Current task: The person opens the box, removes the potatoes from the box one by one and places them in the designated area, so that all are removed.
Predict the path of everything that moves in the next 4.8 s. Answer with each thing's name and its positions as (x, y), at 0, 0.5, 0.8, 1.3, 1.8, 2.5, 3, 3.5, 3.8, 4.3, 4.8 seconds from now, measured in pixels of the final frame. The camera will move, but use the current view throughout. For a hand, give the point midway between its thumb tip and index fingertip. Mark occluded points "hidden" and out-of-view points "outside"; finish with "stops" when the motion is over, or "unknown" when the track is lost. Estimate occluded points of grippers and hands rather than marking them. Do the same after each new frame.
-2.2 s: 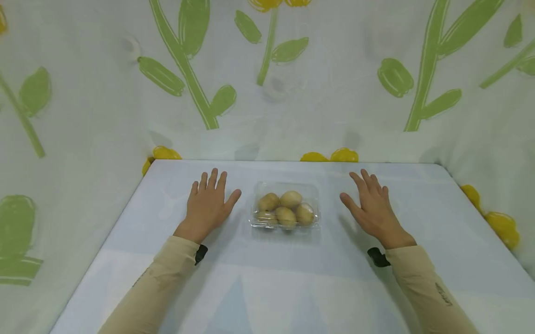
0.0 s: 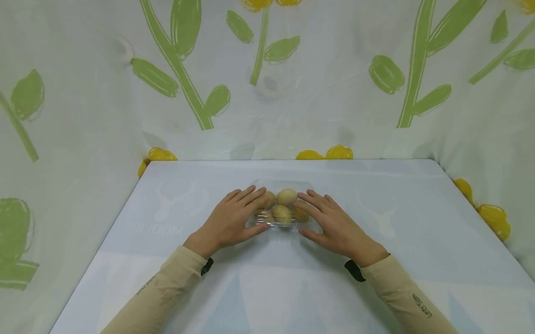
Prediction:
right hand: (297, 220) (295, 220) (295, 220) (295, 219) (294, 219) (293, 218) (293, 218) (294, 218) (294, 217) (295, 215) (298, 208)

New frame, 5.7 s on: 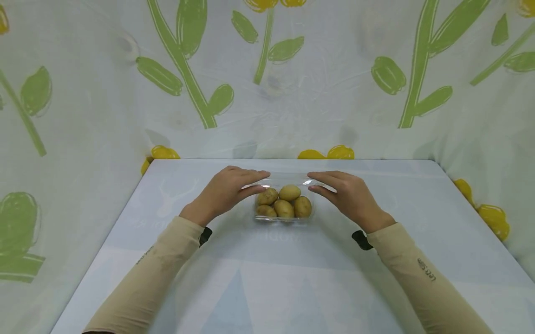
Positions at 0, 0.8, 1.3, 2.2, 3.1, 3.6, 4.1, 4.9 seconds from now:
clear plastic clamshell box: (283, 198) (283, 193) (283, 191) (283, 188) stops
left hand: (263, 184) (257, 157) (256, 150) (255, 163) (255, 167) (257, 165) (250, 157) (256, 186)
right hand: (310, 184) (317, 161) (318, 153) (313, 167) (311, 168) (312, 170) (314, 170) (316, 171)

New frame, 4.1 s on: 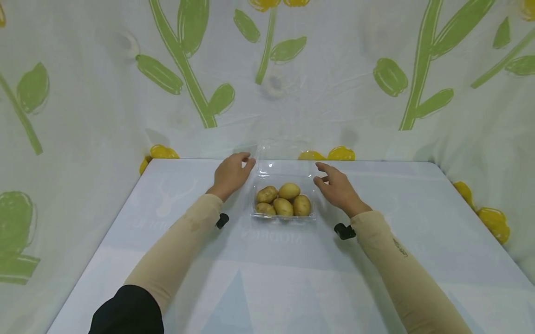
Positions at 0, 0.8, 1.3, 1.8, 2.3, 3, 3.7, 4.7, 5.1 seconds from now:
left hand: (250, 158) (257, 187) (258, 200) stops
right hand: (315, 171) (317, 173) (309, 176) (291, 180) (286, 186) (283, 192) stops

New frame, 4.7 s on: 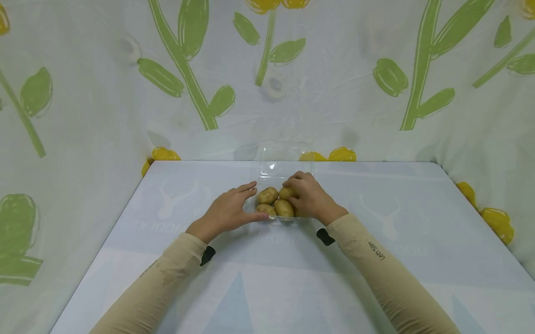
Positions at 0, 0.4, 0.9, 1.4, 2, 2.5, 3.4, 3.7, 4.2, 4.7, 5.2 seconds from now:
yellow potato: (288, 193) (288, 192) (287, 190) (288, 188) (296, 184) (308, 179) (337, 178) (342, 185) (343, 192) (339, 198) (341, 197)
right hand: (284, 194) (284, 194) (283, 193) (284, 192) (292, 186) (305, 180) (335, 179) (339, 185) (340, 190) (333, 194) (335, 195)

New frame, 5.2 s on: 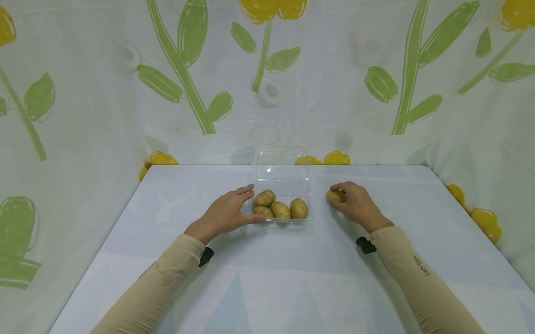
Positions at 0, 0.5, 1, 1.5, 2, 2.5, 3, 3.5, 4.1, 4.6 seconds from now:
right hand: (330, 197) (331, 196) (333, 195) (336, 186) (325, 183) (314, 184) (300, 191) (285, 195) (275, 200) (273, 206)

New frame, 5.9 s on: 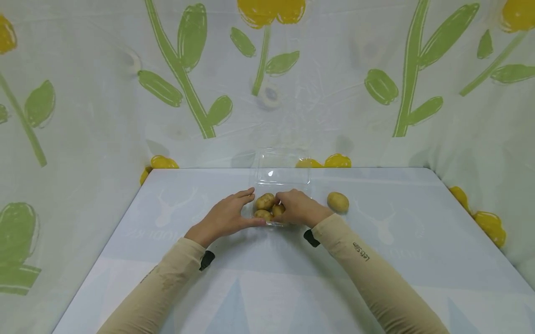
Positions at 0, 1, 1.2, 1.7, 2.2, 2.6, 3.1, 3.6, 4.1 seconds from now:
yellow potato: (279, 212) (277, 209) (277, 208) (277, 204) (290, 199) (307, 203) (325, 212) (330, 216) (329, 217)
right hand: (272, 215) (272, 213) (271, 211) (269, 207) (281, 201) (299, 205) (318, 214) (325, 218) (324, 218)

